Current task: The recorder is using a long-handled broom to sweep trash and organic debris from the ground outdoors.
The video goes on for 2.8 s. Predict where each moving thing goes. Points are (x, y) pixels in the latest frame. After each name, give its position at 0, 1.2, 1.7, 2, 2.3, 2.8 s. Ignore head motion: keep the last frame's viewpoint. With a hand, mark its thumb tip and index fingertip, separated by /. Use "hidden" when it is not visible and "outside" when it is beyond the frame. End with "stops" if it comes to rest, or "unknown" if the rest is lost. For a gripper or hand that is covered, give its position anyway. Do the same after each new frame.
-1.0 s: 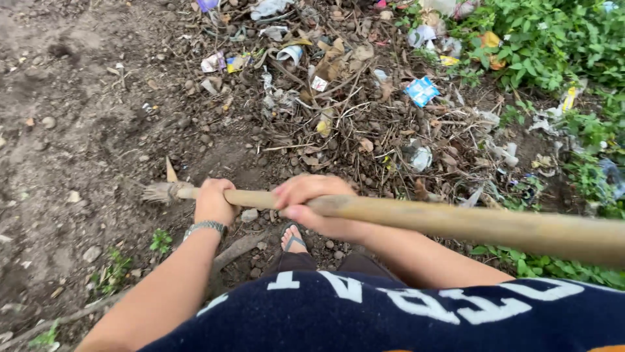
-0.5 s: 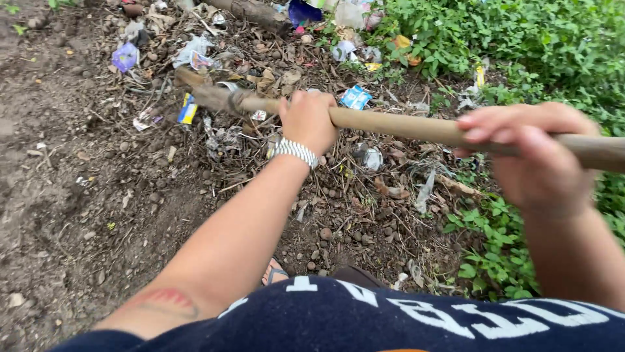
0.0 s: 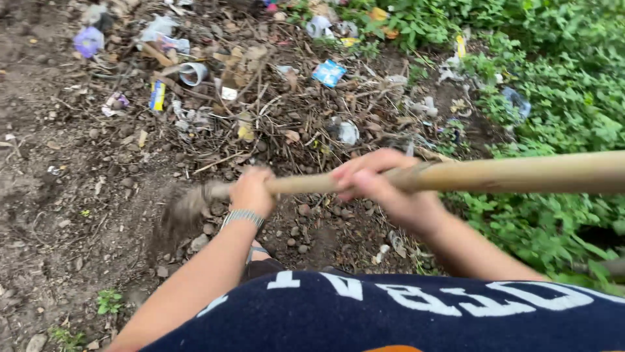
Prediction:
long wooden-handled broom: (361, 181) (498, 297) (469, 316) outside outside outside
left hand: (275, 192)/(276, 188) (385, 254)/(384, 250) (357, 246)/(361, 241) (389, 315)/(386, 311) (388, 318)/(389, 318) (522, 325)/(523, 320)
right hand: (356, 189)/(351, 196) outside outside outside outside outside

